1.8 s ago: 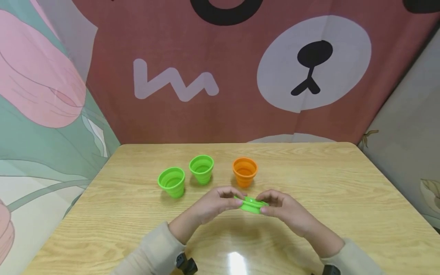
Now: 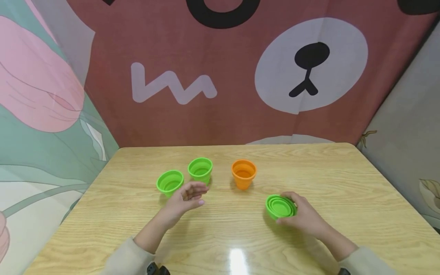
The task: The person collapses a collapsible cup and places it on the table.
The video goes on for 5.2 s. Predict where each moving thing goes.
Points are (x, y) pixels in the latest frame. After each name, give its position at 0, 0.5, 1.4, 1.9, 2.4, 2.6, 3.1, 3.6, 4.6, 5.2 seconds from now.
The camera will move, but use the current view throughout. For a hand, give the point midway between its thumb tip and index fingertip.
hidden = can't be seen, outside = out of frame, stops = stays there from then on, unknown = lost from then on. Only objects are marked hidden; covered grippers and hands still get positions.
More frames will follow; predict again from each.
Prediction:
green collapsible cup: (280, 207) (292, 205) hidden hidden (298, 201) (298, 202) stops
green collapsible cup: (170, 183) (170, 183) (170, 183) (173, 184) (173, 184) (173, 185) (174, 188) (184, 197) (220, 211) (240, 215)
left hand: (206, 193) (175, 182) (161, 187) (165, 189) (165, 193) (165, 193) (166, 192) (173, 194) (208, 197) (226, 199)
right hand: (280, 207) (292, 205) unknown

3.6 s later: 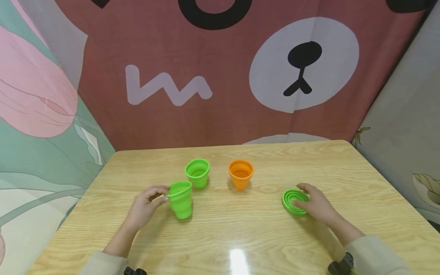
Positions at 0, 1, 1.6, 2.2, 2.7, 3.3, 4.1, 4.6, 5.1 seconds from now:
green collapsible cup: (181, 199) (218, 212) (237, 215) (241, 217) (241, 217) (238, 215) (241, 208) (238, 201) (238, 200)
left hand: (170, 197) (206, 198) (223, 200) (230, 203) (230, 206) (227, 206) (232, 201) (229, 192) (230, 194)
right hand: (296, 193) (249, 198) (243, 204) (255, 202) (258, 205) (257, 208) (249, 203) (251, 200) (253, 201)

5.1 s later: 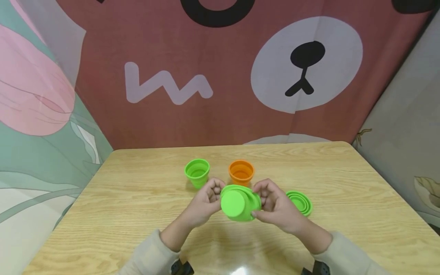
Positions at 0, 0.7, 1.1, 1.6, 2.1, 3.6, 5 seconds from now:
left hand: (231, 196) (229, 186) (230, 184) (228, 187) (227, 189) (230, 190) (231, 188)
right hand: (254, 204) (261, 196) (261, 196) (259, 196) (259, 199) (257, 202) (255, 197)

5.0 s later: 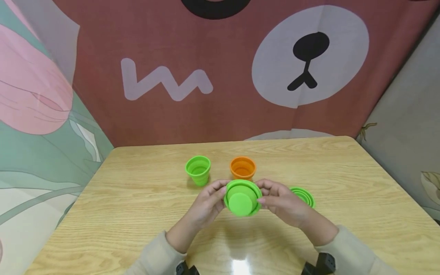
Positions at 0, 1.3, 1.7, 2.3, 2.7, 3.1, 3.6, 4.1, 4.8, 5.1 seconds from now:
green collapsible cup: (243, 198) (246, 212) (247, 214) (246, 212) (246, 209) (247, 204) (248, 208) (249, 200) (245, 198) (244, 199)
left hand: (232, 187) (241, 200) (242, 204) (242, 204) (242, 201) (239, 198) (241, 197) (240, 193) stops
right hand: (257, 196) (258, 206) (258, 208) (255, 213) (253, 207) (255, 202) (262, 196) (265, 191) stops

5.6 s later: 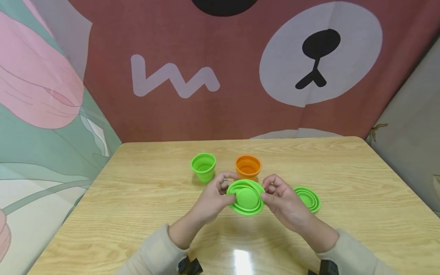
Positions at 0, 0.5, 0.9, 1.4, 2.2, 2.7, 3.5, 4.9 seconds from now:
green collapsible cup: (245, 197) (247, 200) (251, 201) (253, 207) (257, 208) (260, 215) (285, 197) (297, 173)
left hand: (240, 189) (241, 200) (242, 195) (247, 198) (249, 204) (255, 208) (226, 188) (197, 164)
right hand: (264, 191) (264, 194) (264, 195) (263, 202) (264, 207) (261, 216) (286, 196) (299, 172)

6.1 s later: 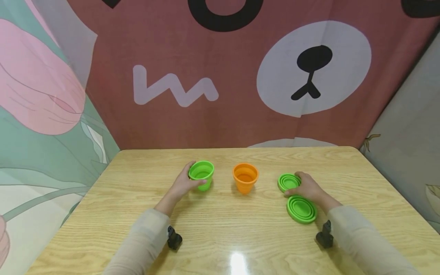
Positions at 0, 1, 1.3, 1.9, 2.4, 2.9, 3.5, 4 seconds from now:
green collapsible cup: (202, 175) (211, 189) (221, 199) (239, 219) (240, 226) (243, 223) (240, 227) (241, 220)
left hand: (202, 171) (211, 181) (219, 188) (236, 202) (237, 209) (235, 209) (230, 214) (226, 215)
right hand: (292, 182) (287, 182) (270, 189) (251, 206) (252, 218) (258, 213) (256, 218) (256, 221)

